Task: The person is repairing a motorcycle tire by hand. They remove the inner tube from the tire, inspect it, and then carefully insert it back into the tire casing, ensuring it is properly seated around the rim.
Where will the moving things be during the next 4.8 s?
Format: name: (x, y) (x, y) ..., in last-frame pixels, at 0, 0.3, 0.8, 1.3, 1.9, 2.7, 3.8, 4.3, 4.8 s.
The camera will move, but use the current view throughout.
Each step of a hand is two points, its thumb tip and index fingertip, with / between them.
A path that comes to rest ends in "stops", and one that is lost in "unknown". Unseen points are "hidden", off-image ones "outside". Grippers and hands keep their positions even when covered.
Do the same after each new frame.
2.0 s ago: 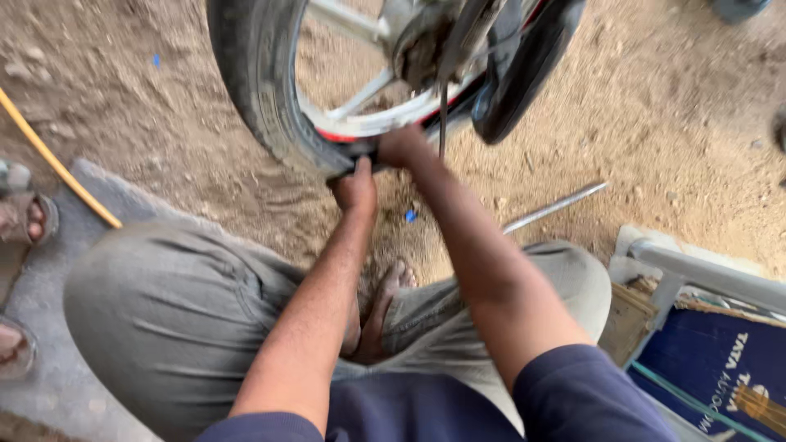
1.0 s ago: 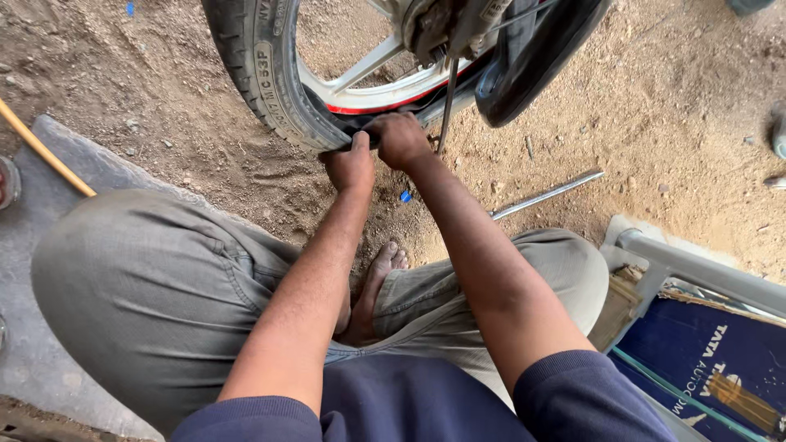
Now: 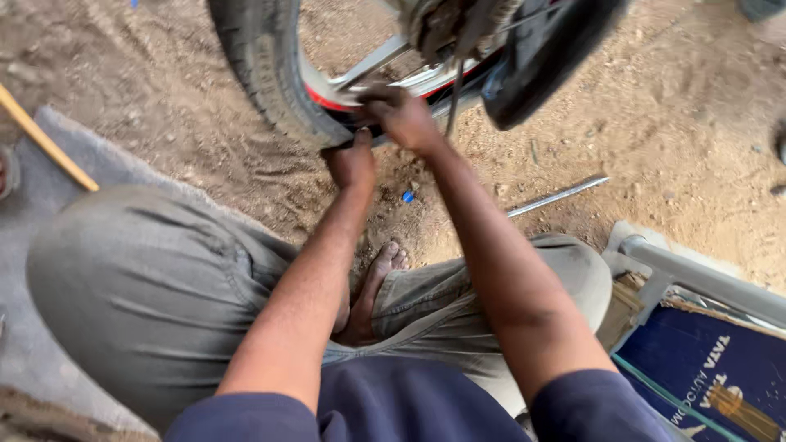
left hand: (363, 132)/(338, 138) (359, 135)/(329, 144) (364, 139)/(335, 150) (363, 139)/(337, 155) (361, 138)/(332, 150) (367, 148)/(341, 151) (360, 142)/(336, 145) (361, 142)/(331, 151) (364, 143)/(338, 149)
right hand: (370, 103)/(359, 104) (390, 144)/(377, 120) (374, 157)/(367, 143) (376, 151)/(381, 150) (358, 158)/(352, 124) (338, 127)/(338, 130) (371, 116)/(372, 116) (381, 166)/(368, 140) (375, 166)/(363, 140)

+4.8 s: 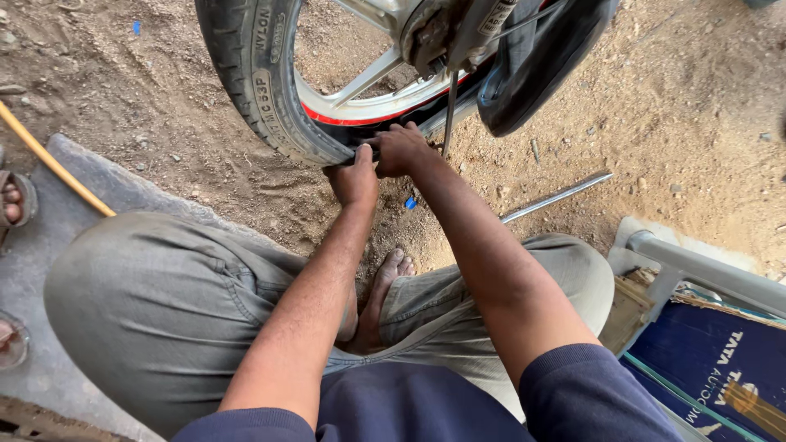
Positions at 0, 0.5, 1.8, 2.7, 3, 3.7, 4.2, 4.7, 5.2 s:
motorcycle wheel with black tire: (282, 113) (274, 112) (265, 64) (262, 73) (254, 64) (249, 72) (253, 71) (245, 90) (238, 58)
left hand: (364, 151)/(338, 157) (358, 144)/(334, 154) (315, 79)/(234, 98) (334, 132)/(273, 128) (334, 132)/(269, 129) (328, 135)/(269, 127) (333, 129)/(268, 129) (346, 135)/(334, 139) (288, 74)/(205, 94)
right hand: (376, 172)/(363, 148) (391, 161)/(393, 140) (327, 147)/(334, 134) (354, 119)/(338, 127) (324, 109)/(312, 121) (341, 121)/(332, 128) (330, 124)/(333, 135) (351, 134)/(360, 138) (315, 154)/(312, 130)

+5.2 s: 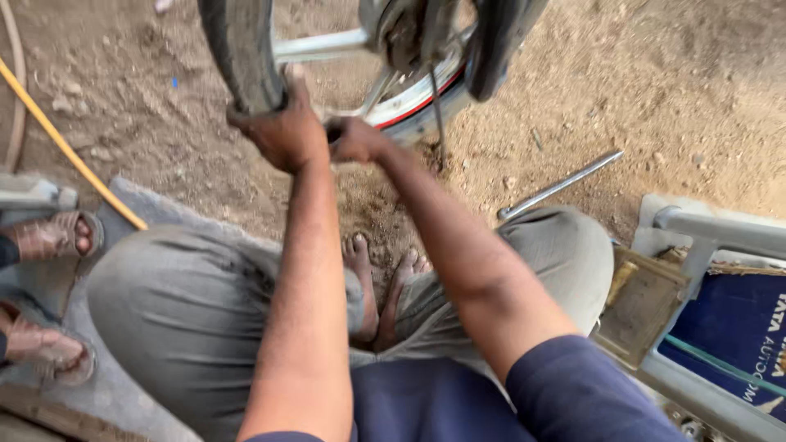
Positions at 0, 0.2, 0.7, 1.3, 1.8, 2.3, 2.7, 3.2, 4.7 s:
motorcycle wheel with black tire: (252, 74) (249, 63) (254, 55) (262, 70) (243, 59) (262, 21) (260, 51) (266, 47) (279, 86)
left hand: (292, 80)/(225, 106) (295, 85)/(222, 85) (314, 98)/(237, 79) (314, 112)/(239, 87) (287, 91)/(208, 86) (289, 52)/outside (304, 67)/(208, 60) (249, 57)/(178, 30) (306, 96)/(236, 95)
right hand: (326, 155)/(323, 135) (321, 151)/(323, 132) (309, 97)/(300, 117) (350, 137)/(347, 147) (347, 174)/(362, 145) (307, 137)/(303, 120) (378, 162)/(392, 137) (277, 118)/(300, 102) (371, 156)/(375, 134)

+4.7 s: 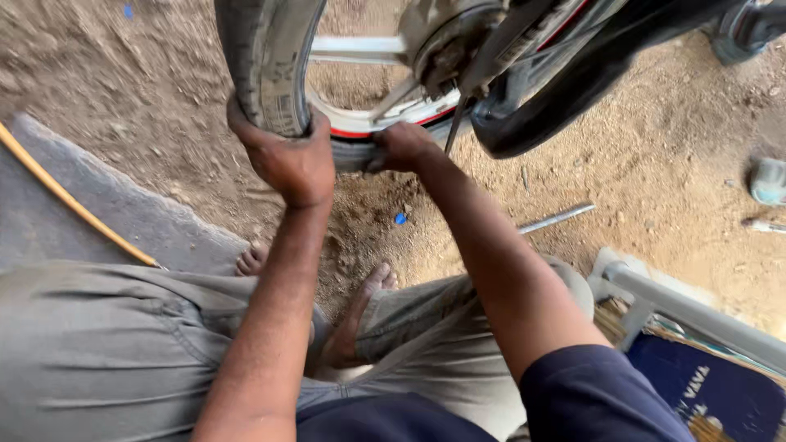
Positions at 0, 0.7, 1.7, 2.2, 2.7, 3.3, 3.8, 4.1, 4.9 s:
motorcycle wheel with black tire: (273, 80) (295, 38) (269, 44) (285, 50) (295, 53) (310, 40) (279, 48) (274, 54) (273, 94)
left hand: (308, 103)/(225, 91) (340, 70)/(243, 22) (307, 41)/(200, 10) (307, 76)/(224, 19) (321, 83)/(235, 24) (352, 63)/outside (300, 73)/(229, 32) (296, 83)/(221, 39) (354, 160)/(328, 157)
right hand: (362, 170)/(367, 145) (314, 160)/(311, 119) (292, 151)/(290, 121) (346, 189)/(349, 164) (339, 185)/(346, 166) (368, 176)/(384, 161) (303, 155)/(312, 151) (352, 180)/(357, 153) (371, 187)/(370, 153)

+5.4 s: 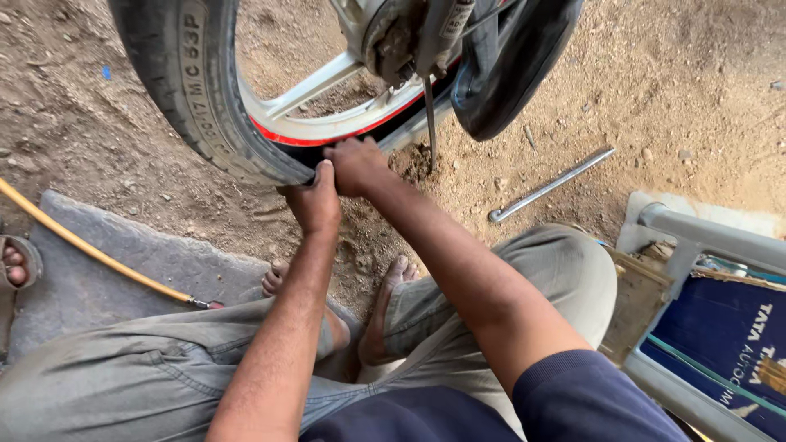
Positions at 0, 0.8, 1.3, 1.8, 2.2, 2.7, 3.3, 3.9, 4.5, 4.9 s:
motorcycle wheel with black tire: (215, 117) (239, 117) (243, 118) (243, 122) (232, 122) (230, 120) (211, 13) outside outside (197, 42)
black rubber inner tube: (526, 71) (526, 71) (526, 71) (526, 71) (526, 71) (526, 71) (526, 71) (526, 71) outside (370, 305)
left hand: (325, 161)/(292, 165) (324, 156)/(284, 162) (322, 158)/(286, 163) (323, 160)/(283, 164) (324, 158)/(288, 170) (322, 157)/(284, 168) (254, 45)/(108, 5) (258, 41)/(117, 6) (255, 45)/(174, 19) (250, 48)/(368, 59)
right hand: (329, 182)/(331, 159) (330, 168)/(333, 163) (367, 176)/(358, 138) (341, 184)/(327, 148) (325, 177)/(322, 160) (322, 180)/(317, 152) (282, 153)/(274, 129) (426, 84)/(409, 77) outside (553, 342)/(550, 306)

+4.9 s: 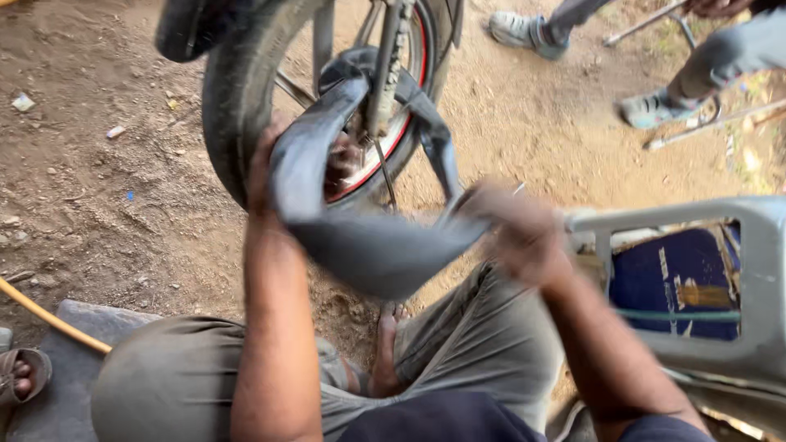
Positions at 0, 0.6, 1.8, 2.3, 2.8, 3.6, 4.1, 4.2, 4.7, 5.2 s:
motorcycle wheel with black tire: (239, 117) (300, 186) (288, 122) (252, 122) (261, 128) (277, 144) (264, 142) (266, 137) (262, 142) (262, 133)
black rubber inner tube: (362, 252) (193, 255) (361, 120) (313, 133) (297, 132) (304, 135) (305, 131) (308, 129) (319, 135) (325, 123)
left hand: (272, 109)/(331, 114) (215, 187)/(206, 163) (371, 126)/(390, 110) (318, 158)/(314, 111) (292, 212)/(297, 212) (266, 199)/(242, 234) (275, 209)/(232, 236) (277, 212)/(232, 237) (278, 212)/(234, 239) (233, 186)/(149, 188)
right hand: (481, 237)/(471, 216) (374, 201)/(396, 211) (310, 200)/(306, 186) (285, 204)/(280, 186) (286, 206)/(283, 187) (290, 187)/(294, 178) (294, 197)/(295, 185) (296, 207)/(293, 205) (281, 225)/(280, 221) (282, 173)/(278, 168)

